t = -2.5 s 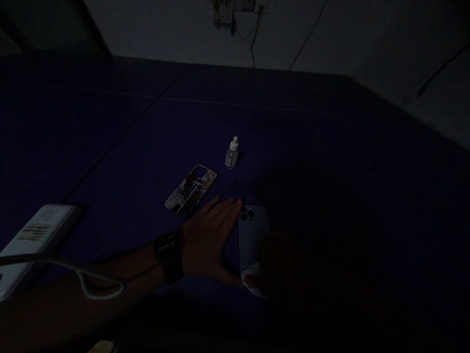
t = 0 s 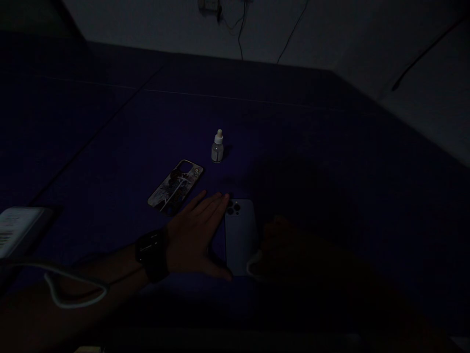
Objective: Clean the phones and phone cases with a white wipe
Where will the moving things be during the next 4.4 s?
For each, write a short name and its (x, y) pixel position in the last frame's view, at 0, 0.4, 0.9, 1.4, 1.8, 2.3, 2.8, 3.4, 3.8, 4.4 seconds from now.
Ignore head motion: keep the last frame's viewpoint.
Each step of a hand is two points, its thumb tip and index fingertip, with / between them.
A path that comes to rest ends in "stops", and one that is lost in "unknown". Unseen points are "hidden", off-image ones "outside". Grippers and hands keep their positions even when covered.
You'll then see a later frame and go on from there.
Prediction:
blue smartphone: (241, 236) (241, 236) (241, 236) (241, 236) (241, 236) (245, 238) (245, 248) (242, 232) stops
white wipe: (253, 266) (251, 266) (244, 259) (250, 259) (249, 254) (253, 241) (259, 223) (268, 220) (264, 233) (263, 219)
left hand: (233, 282)/(233, 197) (232, 283)/(233, 197) (232, 282)/(233, 197) (233, 280)/(232, 197) (232, 279)/(233, 196) (233, 277)/(234, 195) (230, 264)/(236, 198) (227, 255)/(227, 217) stops
right hand: (256, 270)/(254, 269) (255, 272)/(252, 272) (252, 269)/(248, 268) (250, 270)/(250, 269) (253, 262)/(252, 263) (257, 248)/(253, 248) (262, 229)/(257, 229) (267, 223)/(260, 221) (265, 236)/(263, 238) (261, 227)/(262, 229)

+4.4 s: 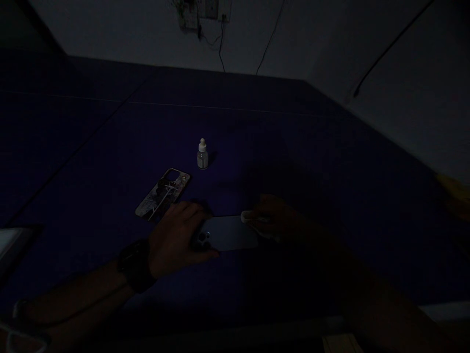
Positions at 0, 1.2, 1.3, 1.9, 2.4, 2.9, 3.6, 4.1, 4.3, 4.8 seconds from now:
white wipe: (248, 220) (250, 245) (245, 225) (239, 223) (235, 218) (233, 217) (231, 247) (226, 249) (226, 230) (240, 225)
right hand: (246, 226)/(248, 229) (248, 244)/(246, 245) (244, 228)/(242, 229) (237, 227)/(237, 228) (234, 221)/(232, 222) (232, 222)/(232, 224) (231, 255)/(229, 251) (226, 256)/(224, 251) (225, 236)/(224, 235) (236, 227)/(237, 227)

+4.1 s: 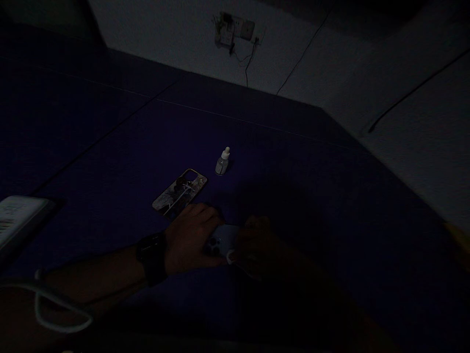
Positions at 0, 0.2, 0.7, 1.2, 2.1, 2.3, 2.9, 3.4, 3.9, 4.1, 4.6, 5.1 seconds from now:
white wipe: (232, 258) (234, 239) (249, 236) (236, 252) (237, 254) (264, 242) (245, 270) (233, 270) (228, 270) (269, 258) (227, 252) (225, 248)
left hand: (228, 262)/(225, 231) (225, 264)/(226, 231) (217, 259)/(223, 233) (218, 263)/(222, 233) (218, 261)/(221, 233) (217, 259)/(221, 233) (218, 258)/(221, 233) stops
right hand: (232, 265)/(229, 260) (233, 245)/(231, 243) (245, 238)/(245, 238) (230, 248)/(232, 247) (235, 255)/(235, 253) (259, 243)/(264, 249) (245, 266)/(236, 258) (234, 265)/(228, 260) (230, 261)/(224, 255) (268, 235)/(265, 249) (230, 238)/(225, 243) (228, 233)/(224, 239)

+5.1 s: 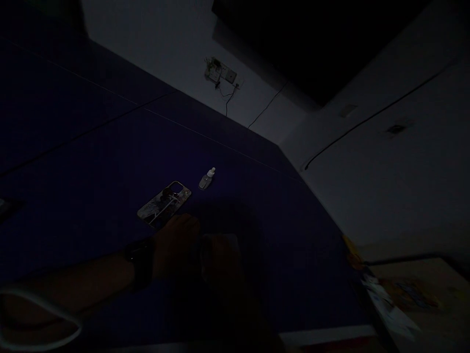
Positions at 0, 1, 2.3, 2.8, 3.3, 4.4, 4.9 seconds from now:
white wipe: (203, 257) hidden hidden hidden (224, 250) (209, 256) (215, 260)

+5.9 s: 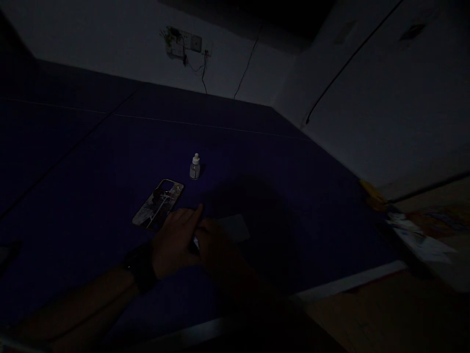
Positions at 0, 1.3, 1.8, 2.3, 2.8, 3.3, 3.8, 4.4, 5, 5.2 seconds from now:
white wipe: (197, 241) (210, 245) (213, 233) (195, 242) (235, 235) (249, 231) (199, 235) (194, 241) (209, 250) (236, 234)
right hand: (198, 237)/(193, 236) (218, 248)/(209, 241) (218, 239)/(209, 234) (196, 251)/(194, 253) (238, 243)/(225, 238) (251, 233)/(245, 234) (202, 233)/(200, 234) (192, 241)/(191, 243) (215, 256)/(207, 252) (239, 240)/(231, 238)

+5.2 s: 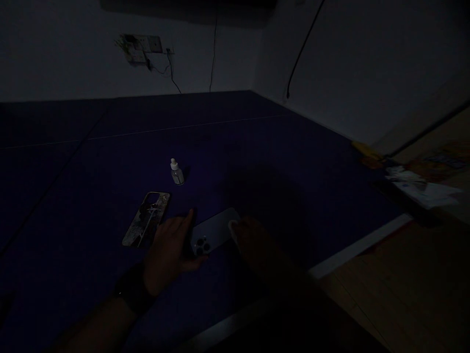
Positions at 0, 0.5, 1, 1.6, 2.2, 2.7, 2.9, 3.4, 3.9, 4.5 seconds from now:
white wipe: (233, 229) (194, 223) (196, 239) (216, 243) (194, 248) (225, 231) (215, 243) (236, 221) (214, 231) (234, 221)
left hand: (201, 254)/(198, 211) (196, 255)/(195, 209) (197, 256)/(196, 210) (202, 258)/(197, 212) (196, 258)/(202, 223) (202, 261)/(203, 226) stops
right hand: (237, 234)/(229, 235) (197, 233)/(194, 235) (197, 236)/(195, 236) (221, 246)/(215, 249) (197, 259)/(191, 254) (229, 235)/(219, 237) (223, 247)/(211, 246) (239, 221)/(232, 223) (219, 230)/(211, 233) (234, 229)/(224, 226)

